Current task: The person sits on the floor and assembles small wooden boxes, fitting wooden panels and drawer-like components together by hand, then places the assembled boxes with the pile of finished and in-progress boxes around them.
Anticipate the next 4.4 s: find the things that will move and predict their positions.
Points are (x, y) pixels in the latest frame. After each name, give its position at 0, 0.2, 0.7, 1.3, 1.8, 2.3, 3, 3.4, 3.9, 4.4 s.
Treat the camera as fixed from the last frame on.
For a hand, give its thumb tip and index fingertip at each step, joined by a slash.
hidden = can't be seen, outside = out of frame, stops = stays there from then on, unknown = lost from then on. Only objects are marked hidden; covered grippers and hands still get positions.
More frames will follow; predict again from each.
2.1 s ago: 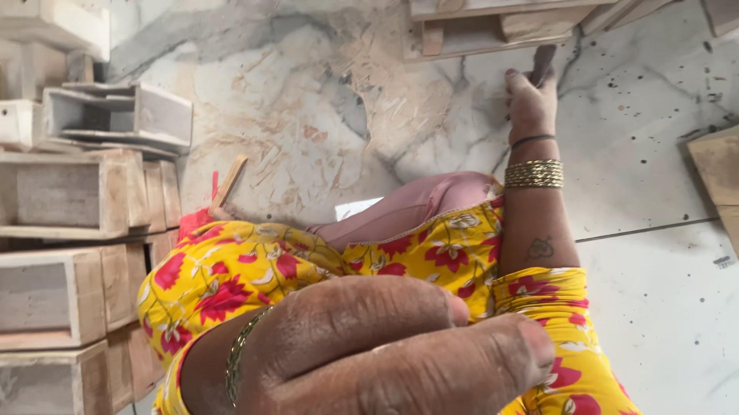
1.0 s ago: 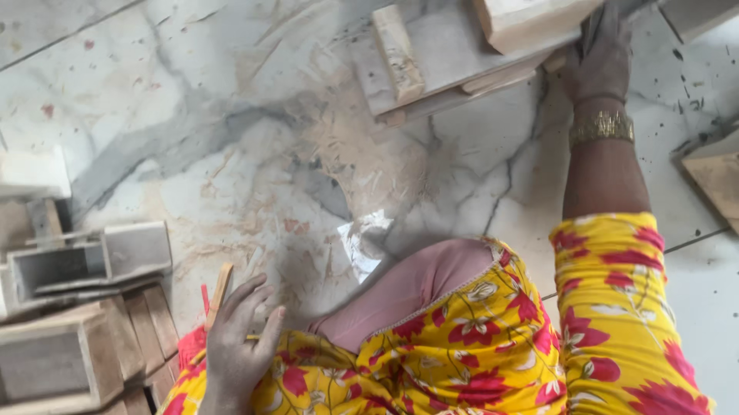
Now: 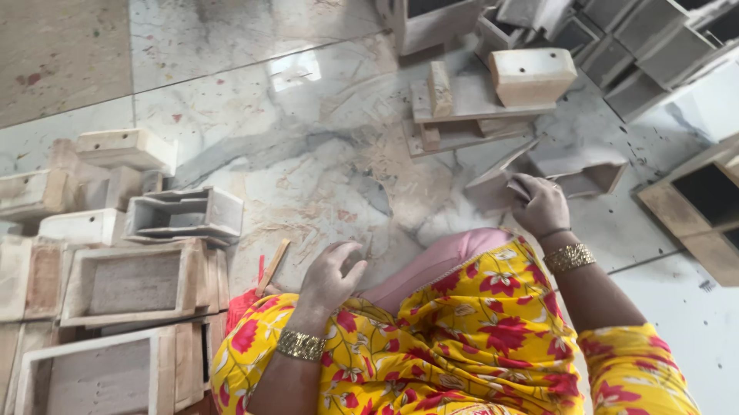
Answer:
gray notched wooden holder: (499, 184) (449, 197) (314, 227) (337, 236) (334, 233) (318, 229) (323, 222) (326, 226) stops
dark folded sandpaper: (518, 189) (486, 177) (323, 188) (360, 196) (364, 197) (340, 201) (348, 208) (360, 214) (365, 212) (371, 208)
left hand: (363, 264)/(358, 246) (369, 256)/(358, 232) (331, 224)/(278, 217) (309, 219)/(289, 228) (325, 221)/(294, 225) (333, 224)/(278, 215) (337, 225)/(281, 210) (337, 227)/(284, 224) (343, 238)/(287, 223) (348, 257)/(308, 205)
right hand: (518, 194)/(518, 174) (475, 186)/(474, 164) (320, 207)/(314, 173) (346, 209)/(351, 188) (353, 197)/(355, 181) (342, 212)/(336, 187) (349, 210)/(345, 202) (359, 208)/(355, 207) (361, 214)/(360, 198) (359, 221)/(359, 198)

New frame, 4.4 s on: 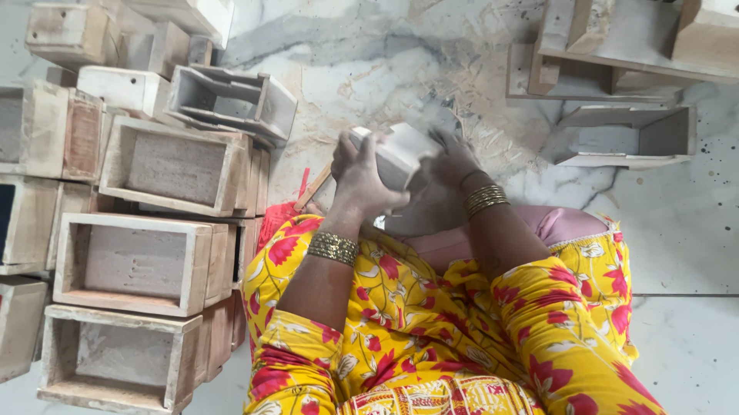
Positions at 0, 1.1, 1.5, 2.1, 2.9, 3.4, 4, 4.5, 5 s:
gray notched wooden holder: (395, 158) (385, 146) (396, 144) (409, 160) (416, 137) (422, 144) (422, 167) (410, 163) (406, 167)
dark folded sandpaper: (439, 142) (398, 136) (428, 141) (458, 118) (401, 165) (401, 166) (404, 182) (407, 198) (413, 121)
left hand: (404, 195)/(375, 125) (411, 175)/(345, 123) (419, 178)/(358, 119) (406, 168)/(352, 139) (391, 142)/(399, 146) (386, 147)/(379, 150) (399, 150)/(389, 143) (396, 156)/(378, 142) (387, 160)/(381, 132)
right hand: (421, 154)/(428, 126) (412, 160)/(407, 125) (427, 132)/(425, 124) (446, 126)/(457, 110) (393, 181)/(393, 149) (393, 186)/(383, 170) (402, 165)/(382, 159) (412, 198)/(410, 194) (407, 136)/(412, 101)

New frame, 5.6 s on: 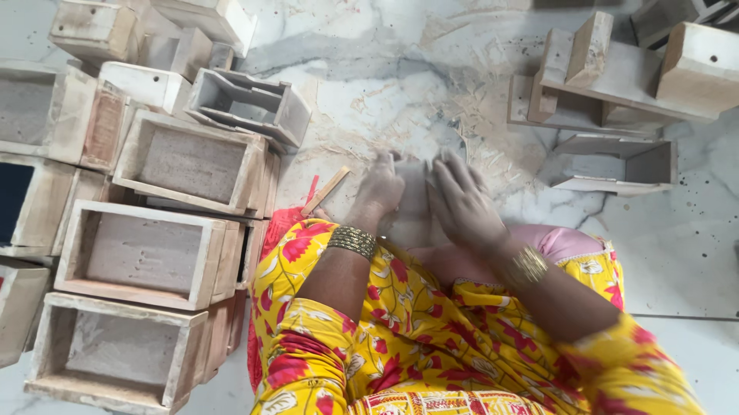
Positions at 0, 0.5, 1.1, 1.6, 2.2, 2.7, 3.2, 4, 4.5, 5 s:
gray notched wooden holder: (412, 188) (411, 182) (402, 164) (393, 163) (386, 163) (430, 165) (413, 184) (415, 166) (406, 166) (403, 154)
dark folded sandpaper: (436, 171) (433, 157) (440, 149) (423, 146) (431, 148) (464, 148) (448, 129) (435, 149) (428, 161) (422, 150)
left hand: (398, 167)/(392, 152) (390, 170)/(389, 154) (384, 171)/(380, 157) (380, 171)/(369, 154) (371, 163)/(369, 161) (403, 177)/(398, 165) (395, 159)/(373, 140) (368, 149)/(383, 155) (372, 150)/(383, 162) (395, 158)/(406, 161)
right hand: (433, 195)/(435, 160) (443, 153)/(431, 144) (452, 152)/(435, 135) (443, 152)/(420, 138) (435, 143)/(434, 142) (477, 120)/(446, 120) (479, 130)/(455, 117) (387, 193)/(386, 151) (417, 152)/(428, 128) (411, 154)/(430, 127)

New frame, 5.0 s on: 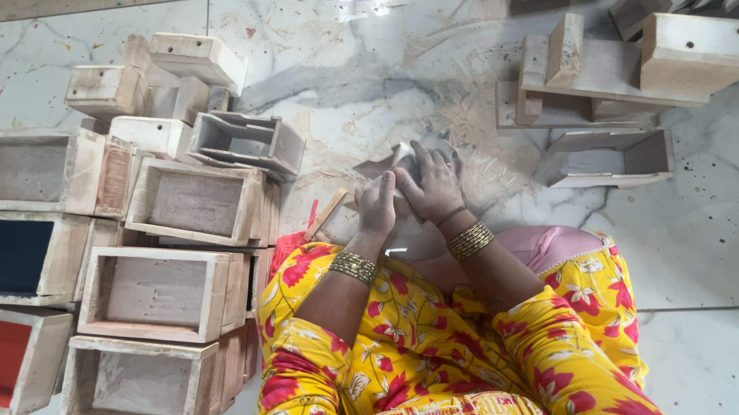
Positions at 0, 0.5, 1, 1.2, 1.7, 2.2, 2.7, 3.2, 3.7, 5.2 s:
gray notched wooden holder: (395, 171) (408, 176) (390, 182) (383, 187) (389, 189) (388, 192) (399, 189) (411, 215) (418, 178) (388, 195)
dark folded sandpaper: (412, 165) (391, 157) (391, 166) (392, 170) (393, 181) (408, 166) (437, 156) (431, 166) (402, 199) (428, 158)
left hand: (387, 175)/(400, 177) (380, 173)/(390, 177) (343, 169)/(357, 166) (342, 170)/(359, 166) (344, 171)/(362, 168) (349, 172)/(363, 170) (357, 168)/(368, 173) (375, 177)/(382, 180) (370, 165)/(388, 176) (399, 183)/(378, 172)
right hand: (402, 170)/(419, 142) (391, 180)/(398, 145) (427, 153)/(428, 130) (402, 186)/(391, 156) (404, 179)/(392, 161) (420, 150)/(416, 147) (447, 132)/(443, 135) (429, 145)/(420, 153) (397, 190)/(405, 188) (433, 156)/(435, 153)

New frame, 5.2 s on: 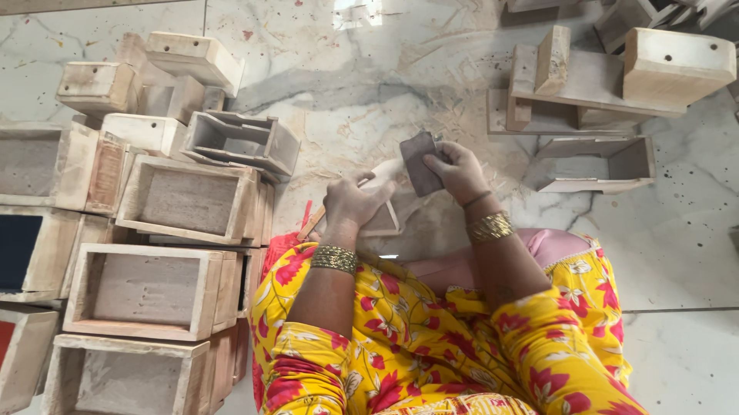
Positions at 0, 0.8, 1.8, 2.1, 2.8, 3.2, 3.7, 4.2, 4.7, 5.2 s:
gray notched wooden holder: (381, 198) (388, 200) (370, 149) (336, 145) (253, 114) (253, 102) (334, 90) (338, 65) (281, 102) (257, 103)
dark folded sandpaper: (420, 163) (435, 166) (441, 190) (397, 194) (359, 148) (365, 115) (396, 102) outside (318, 97) (339, 158)
left hand: (392, 186)/(372, 175) (402, 190)/(379, 178) (373, 150)/(340, 156) (352, 158)/(330, 166) (310, 132)/(275, 131) (319, 129)/(285, 118) (392, 155)/(380, 129) (400, 203)/(404, 175) (394, 223)/(410, 195) (418, 226)/(425, 204)
right hand: (425, 161)/(427, 158) (437, 158)/(441, 155) (432, 171)/(428, 163) (379, 175)/(392, 138) (323, 115)/(327, 98) (329, 89)/(345, 74) (378, 75)/(388, 61) (330, 36)/(334, 39) (316, 75)/(309, 63) (328, 122)/(330, 117)

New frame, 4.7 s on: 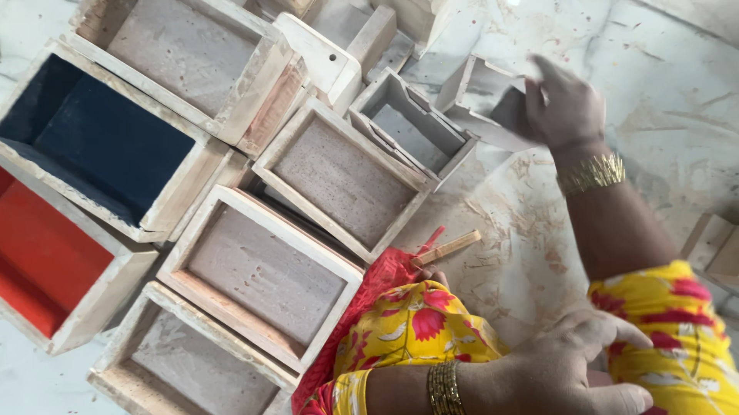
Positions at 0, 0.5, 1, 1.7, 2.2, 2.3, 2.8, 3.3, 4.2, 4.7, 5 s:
gray notched wooden holder: (485, 104) (455, 89) stops
gray notched wooden holder: outside outside outside outside (737, 335) (725, 327) outside (539, 242) (520, 267) (543, 252) (529, 233)
dark folded sandpaper: (515, 112) (472, 175) (595, 327) (555, 283) (531, 256) (529, 257) (522, 261) (559, 259) (572, 267) (577, 248) (587, 248)
left hand: (637, 403)/(636, 346) (636, 398)/(629, 350) (610, 359)/(608, 315) (641, 339)/(654, 328) (702, 376)/(716, 354) (688, 358)/(700, 347) (731, 340)/outside (488, 211)/(495, 208) (534, 239)/(518, 253) (546, 295)/(544, 272) (531, 290)/(538, 256)
right hand: (533, 86)/(534, 67) (488, 133)/(489, 125) (594, 278)/(573, 266) (542, 289)/(548, 274) (522, 277)/(526, 257) (522, 278)/(525, 258) (533, 271)/(538, 247) (546, 269)/(546, 241) (552, 279)/(589, 246) (555, 273)/(586, 227) (572, 266)/(593, 234)

